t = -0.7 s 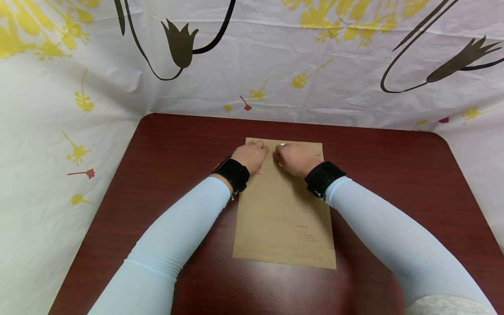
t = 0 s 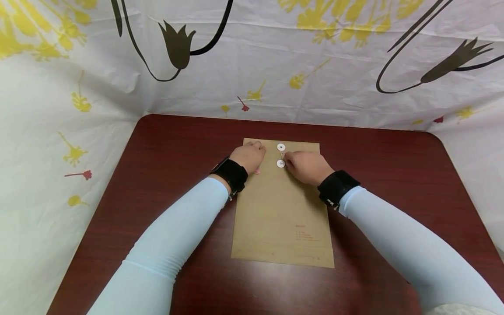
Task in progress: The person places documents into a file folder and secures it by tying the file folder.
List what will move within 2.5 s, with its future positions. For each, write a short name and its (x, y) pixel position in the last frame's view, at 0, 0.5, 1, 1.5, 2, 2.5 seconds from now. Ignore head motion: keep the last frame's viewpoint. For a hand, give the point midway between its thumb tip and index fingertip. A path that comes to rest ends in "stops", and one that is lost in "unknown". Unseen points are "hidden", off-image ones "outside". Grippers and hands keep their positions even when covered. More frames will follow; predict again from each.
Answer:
right hand: (293, 164) (282, 170) (286, 156) (291, 166) (285, 176) (298, 169)

